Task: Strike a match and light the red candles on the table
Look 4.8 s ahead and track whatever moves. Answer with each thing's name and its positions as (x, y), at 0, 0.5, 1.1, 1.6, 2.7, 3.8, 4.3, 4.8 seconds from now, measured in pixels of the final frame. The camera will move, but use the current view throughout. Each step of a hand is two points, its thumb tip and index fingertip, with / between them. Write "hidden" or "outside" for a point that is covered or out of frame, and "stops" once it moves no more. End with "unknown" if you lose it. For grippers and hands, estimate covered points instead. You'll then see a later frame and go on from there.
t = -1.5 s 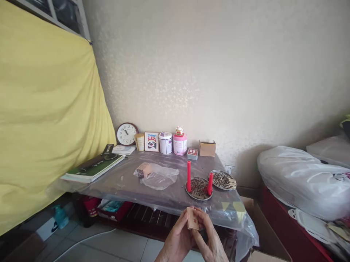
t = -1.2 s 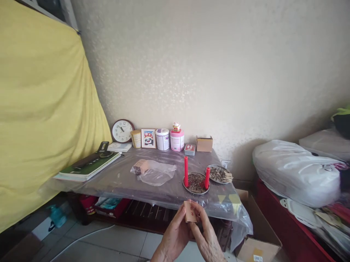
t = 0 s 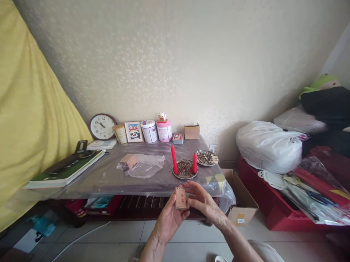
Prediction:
small brown matchbox: (181, 198) (187, 208) (187, 209) (187, 211) (184, 209) (183, 202) stops
left hand: (176, 195)/(182, 189) (183, 201)/(189, 197) (183, 200)/(191, 201) (183, 200)/(192, 202) (181, 200)/(189, 200) (179, 198)/(181, 189) (177, 197)/(180, 188) (178, 196)/(181, 192)
right hand: (188, 200)/(186, 184) (191, 192)/(189, 195) (192, 196)/(186, 199) (193, 199)/(189, 203) (195, 195)/(192, 197) (190, 201)/(188, 191) (184, 215)/(184, 190) (184, 210)/(184, 191)

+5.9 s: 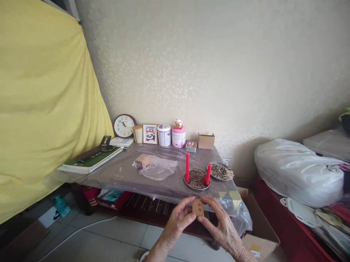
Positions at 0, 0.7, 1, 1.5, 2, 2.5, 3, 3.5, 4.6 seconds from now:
small brown matchbox: (198, 208) (197, 208) (196, 206) (190, 199) (191, 199) stops
left hand: (195, 213)/(196, 198) (197, 213)/(196, 201) (195, 212)/(195, 200) (185, 200)/(187, 197) (186, 199)/(189, 197) (187, 198)/(190, 196) (189, 199)/(191, 195) stops
right hand: (199, 215)/(199, 201) (199, 215)/(199, 201) (200, 213)/(199, 201) (208, 197)/(205, 194) (202, 199)/(199, 195) stops

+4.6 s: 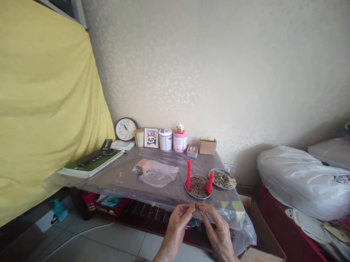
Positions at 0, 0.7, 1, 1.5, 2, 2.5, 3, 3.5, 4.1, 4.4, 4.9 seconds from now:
small brown matchbox: (192, 207) (192, 209) (192, 209) (196, 211) (200, 226) (199, 230) (198, 230) (196, 228) (173, 220) (161, 222) (158, 225)
wooden matchstick: (197, 207) (197, 208) (196, 209) (207, 200) (205, 224) (206, 228) (217, 232) (216, 213) (218, 214) (222, 210) (221, 205)
left hand: (190, 211)/(192, 206) (191, 212)/(192, 207) (190, 212)/(192, 209) (192, 210)/(195, 208) (195, 227)/(199, 224) (194, 231)/(198, 227) (195, 229)/(197, 225) (191, 228)/(194, 223) (168, 224)/(169, 218) (156, 220)/(158, 218) (152, 226)/(154, 223)
right hand: (203, 213)/(200, 208) (203, 213)/(199, 208) (203, 212)/(199, 209) (215, 203)/(211, 203) (214, 232)/(210, 229) (215, 236)/(211, 234) (221, 239)/(218, 236) (223, 219)/(219, 217) (226, 218)/(222, 219) (229, 214)/(225, 216) (229, 208)/(225, 210)

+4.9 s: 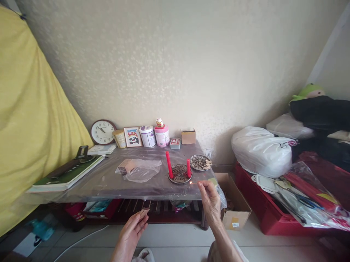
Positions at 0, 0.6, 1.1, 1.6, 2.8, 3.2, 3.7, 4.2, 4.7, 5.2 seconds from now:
wooden matchstick: (195, 183) (193, 169) (193, 160) (192, 158) (192, 157) (191, 155) (178, 156) (172, 153) (172, 151) (170, 150)
right hand: (200, 183)/(198, 186) (198, 172)/(196, 174) (197, 162)/(196, 165) (195, 158)/(194, 160) (195, 157)/(194, 159) (195, 158)/(196, 159) (181, 158)/(183, 158) (176, 155)/(176, 157) (175, 153)/(175, 155) (174, 151)/(174, 153)

